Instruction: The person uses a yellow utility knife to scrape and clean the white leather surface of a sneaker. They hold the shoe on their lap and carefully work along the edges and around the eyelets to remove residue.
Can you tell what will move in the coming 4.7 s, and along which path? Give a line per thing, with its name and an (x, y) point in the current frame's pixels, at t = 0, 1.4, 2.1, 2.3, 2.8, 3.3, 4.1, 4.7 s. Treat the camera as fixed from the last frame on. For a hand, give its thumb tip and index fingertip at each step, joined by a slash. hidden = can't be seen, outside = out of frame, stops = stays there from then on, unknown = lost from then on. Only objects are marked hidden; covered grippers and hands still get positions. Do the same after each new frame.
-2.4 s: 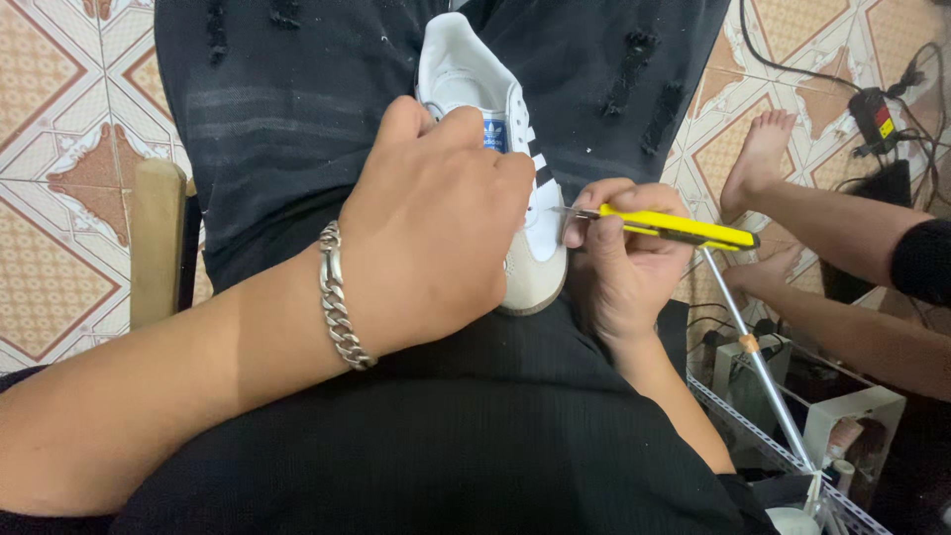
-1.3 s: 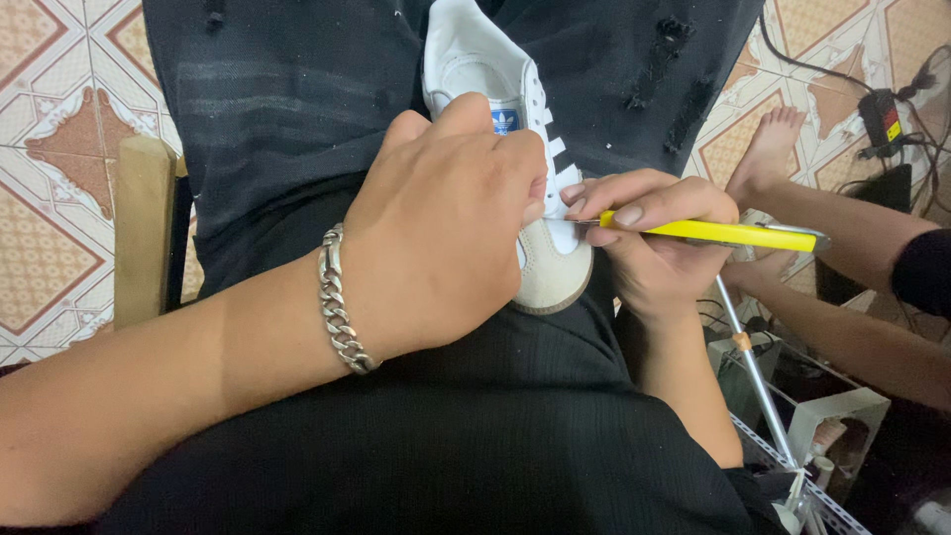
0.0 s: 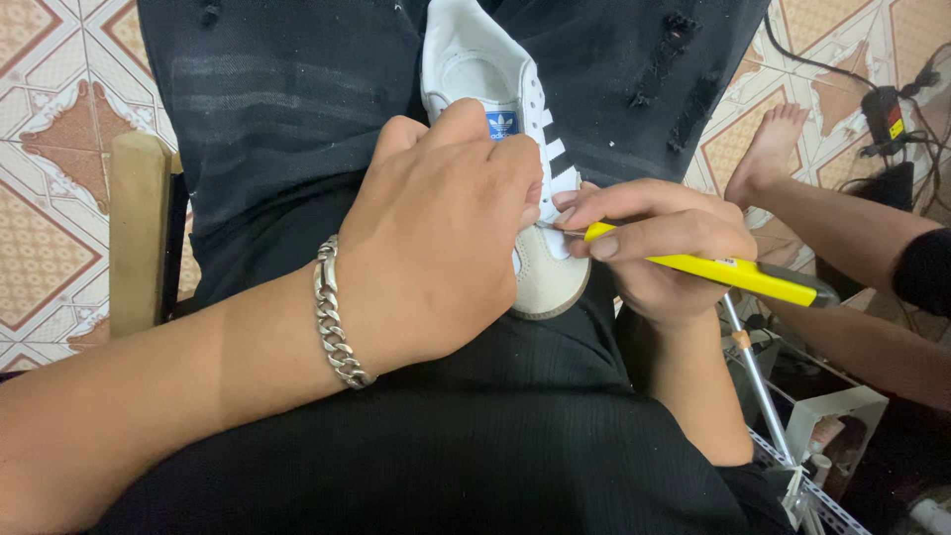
yellow utility knife: (698, 265) (688, 276) (694, 276) (702, 276) (721, 260) (710, 251) (700, 261) (700, 272)
left hand: (478, 216)/(507, 218) (474, 220)/(504, 221) (479, 225)/(508, 222) (480, 228)/(513, 216) (516, 198)/(520, 218) (523, 188)/(531, 214) (518, 213)/(529, 213) (508, 220)/(527, 217)
right hand: (580, 233)/(602, 249) (589, 241)/(588, 257) (602, 237)/(598, 259) (589, 249)/(613, 260) (618, 247)/(625, 255) (600, 242)/(605, 248) (580, 240)/(589, 258) (610, 245)/(594, 262)

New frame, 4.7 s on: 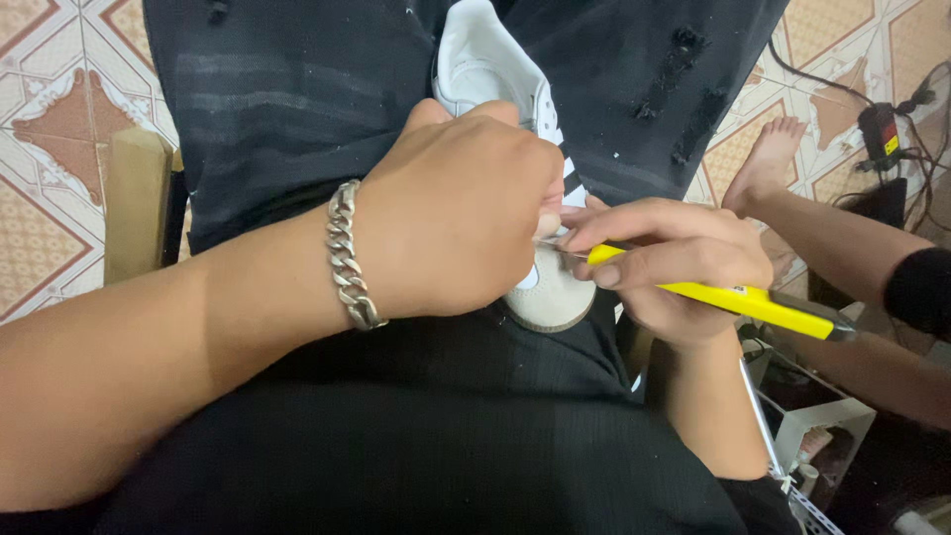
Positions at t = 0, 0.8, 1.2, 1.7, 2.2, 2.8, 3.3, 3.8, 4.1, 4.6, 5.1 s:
yellow utility knife: (710, 293) (736, 284) (725, 322) (716, 291) (686, 301) (688, 304) (684, 296) (693, 286) (677, 310) (732, 263) (694, 289)
left hand: (515, 230)/(534, 228) (544, 220)/(541, 222) (518, 274)/(517, 238) (496, 232)/(495, 248) (492, 238)/(491, 239) (482, 236)/(496, 241) (490, 239)/(495, 241) (469, 225)/(496, 248) (493, 239)/(496, 238) (550, 258)/(516, 229) (477, 224)/(491, 234)
right hand: (621, 262)/(602, 278) (624, 268)/(651, 281) (620, 311)/(645, 315) (597, 256)/(623, 272) (571, 257)/(575, 272) (586, 259)/(585, 278) (596, 256)/(581, 274) (580, 251)/(588, 272) (578, 260)/(577, 277) (620, 249)/(659, 251) (582, 259)/(590, 266)

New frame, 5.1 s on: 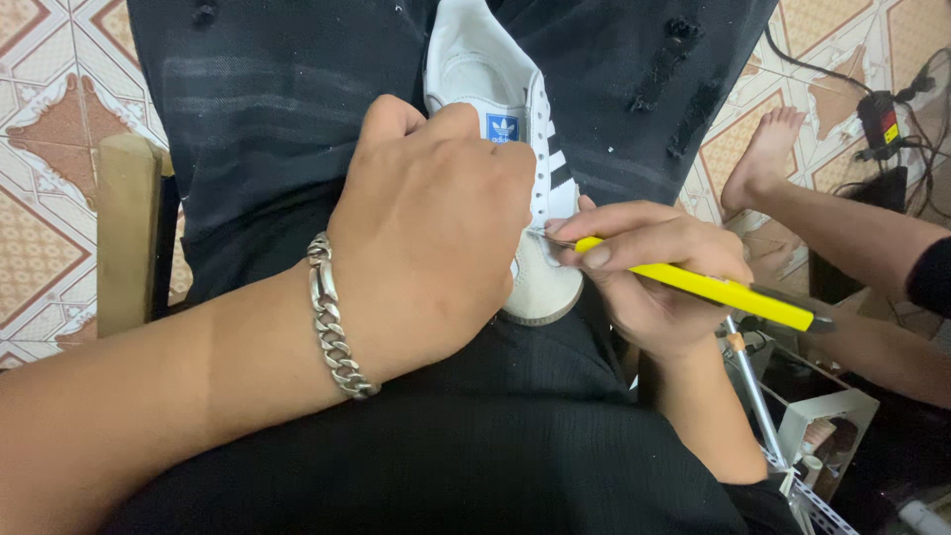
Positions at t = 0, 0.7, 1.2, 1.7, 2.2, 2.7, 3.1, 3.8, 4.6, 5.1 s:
yellow utility knife: (692, 282) (700, 279) (674, 295) (685, 291) (672, 292) (699, 273) (681, 274) (680, 272) (683, 288) (695, 279)
left hand: (472, 221)/(486, 231) (468, 228)/(493, 234) (466, 224)/(485, 241) (494, 213)/(509, 231) (474, 224)/(502, 240) (504, 191)/(515, 231) (518, 200)/(514, 220) (500, 211)/(512, 232) (496, 211)/(509, 236) (508, 208)/(507, 233)
right hand: (579, 255)/(587, 262) (585, 249)/(600, 267) (569, 245)/(568, 271) (582, 250)/(577, 272) (564, 244)/(566, 274) (587, 259)/(586, 273) (575, 250)/(569, 271) (576, 248)/(580, 270) (589, 244)/(579, 266) (585, 253)/(586, 272)

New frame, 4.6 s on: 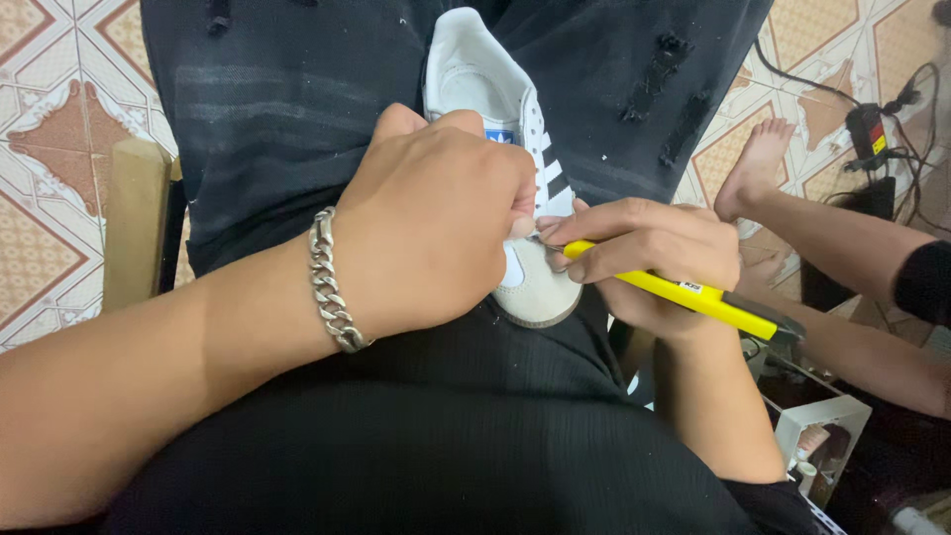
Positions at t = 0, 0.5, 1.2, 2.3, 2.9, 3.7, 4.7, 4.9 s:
white sneaker with black stripes: (502, 166) (504, 166) (505, 167) (505, 160) (506, 157) (499, 155) (516, 142) (516, 141)
yellow utility knife: (673, 291) (684, 282) (701, 277) (646, 293) (611, 281) (602, 288) (652, 261) (647, 260)
left hand: (495, 217)/(506, 241) (506, 214)/(505, 238) (501, 211)/(510, 236) (513, 217)/(494, 233) (484, 219)/(500, 223) (509, 179)/(486, 226) (559, 205)/(558, 160) (569, 204)/(564, 168)
right hand: (584, 248)/(575, 270) (579, 257)/(581, 275) (593, 247)/(602, 269) (568, 335)/(586, 241) (513, 329)/(542, 261) (501, 337)/(547, 268) (573, 302)/(603, 259) (572, 297)/(604, 255)

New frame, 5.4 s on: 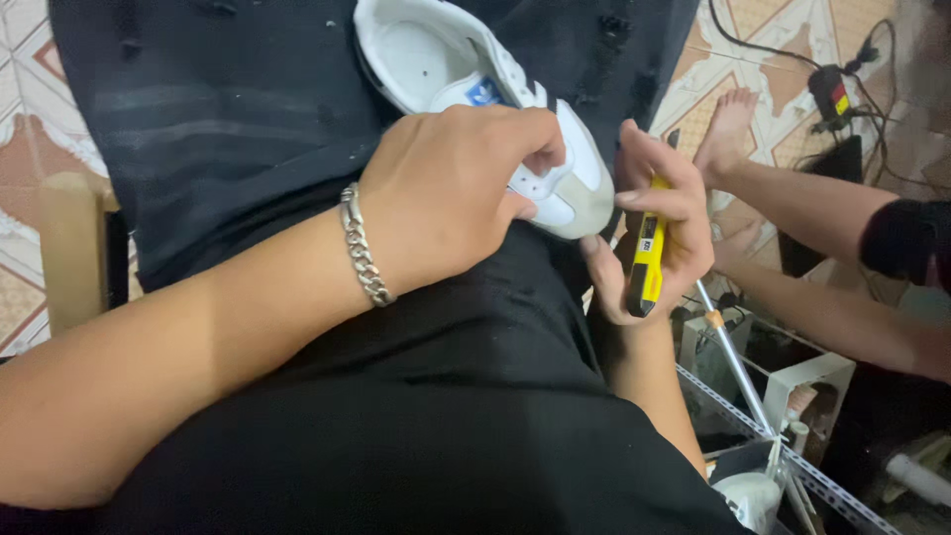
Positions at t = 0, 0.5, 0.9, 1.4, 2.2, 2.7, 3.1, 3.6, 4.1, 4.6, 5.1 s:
white sneaker with black stripes: (484, 119) (488, 114) (478, 124) (474, 129) (465, 130) (464, 131) (466, 127) (466, 127) (466, 130) (473, 125) (473, 125)
yellow utility knife: (652, 235) (727, 226) (710, 223) (689, 246) (667, 236) (670, 210) (673, 219) (666, 218) (668, 218) (684, 218) (678, 250)
left hand: (524, 206)/(541, 170) (560, 211)/(549, 196) (526, 215)/(542, 207) (538, 226)/(527, 215) (520, 218)/(519, 222) (521, 216)/(519, 228) (527, 216)/(523, 224) (519, 219)/(521, 228) (524, 221)/(522, 228) (526, 212)/(547, 210) (514, 206)/(517, 224)
right hand: (596, 233)/(622, 202) (798, 265)/(729, 152) (665, 196)/(676, 195) (618, 209)/(652, 220) (570, 209)/(612, 222) (570, 208)/(614, 211) (579, 206)/(625, 215) (567, 213)/(611, 216) (574, 217)/(615, 222) (605, 201)/(641, 212) (605, 215)/(644, 233)

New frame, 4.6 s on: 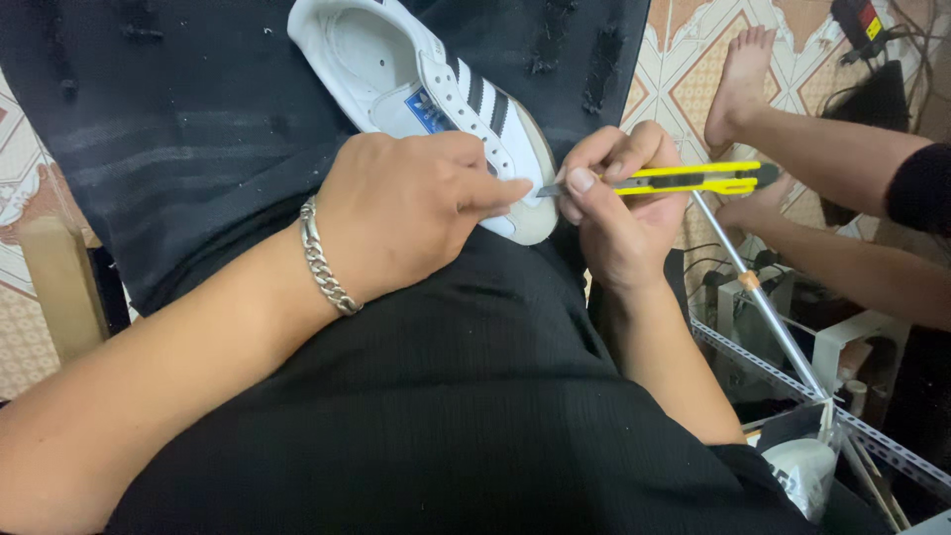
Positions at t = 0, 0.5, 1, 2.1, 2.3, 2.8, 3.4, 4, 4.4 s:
yellow utility knife: (660, 181) (653, 218) (652, 227) (642, 163) (641, 154) (630, 145) (649, 154) (643, 169) (633, 164)
left hand: (498, 196)/(521, 191) (484, 191)/(488, 209) (493, 190)/(490, 212) (503, 199)/(503, 204) (502, 202)/(501, 200) (498, 191)/(495, 200) (504, 199)/(515, 198) (492, 198)/(494, 204) (497, 202)/(487, 210)
right hand: (574, 174)/(615, 181) (571, 189)/(616, 203) (559, 195)/(604, 210) (541, 181)/(582, 181) (541, 179)/(579, 173) (541, 169)/(581, 156) (578, 160)/(617, 156) (554, 173)/(599, 171) (541, 179)/(585, 173)

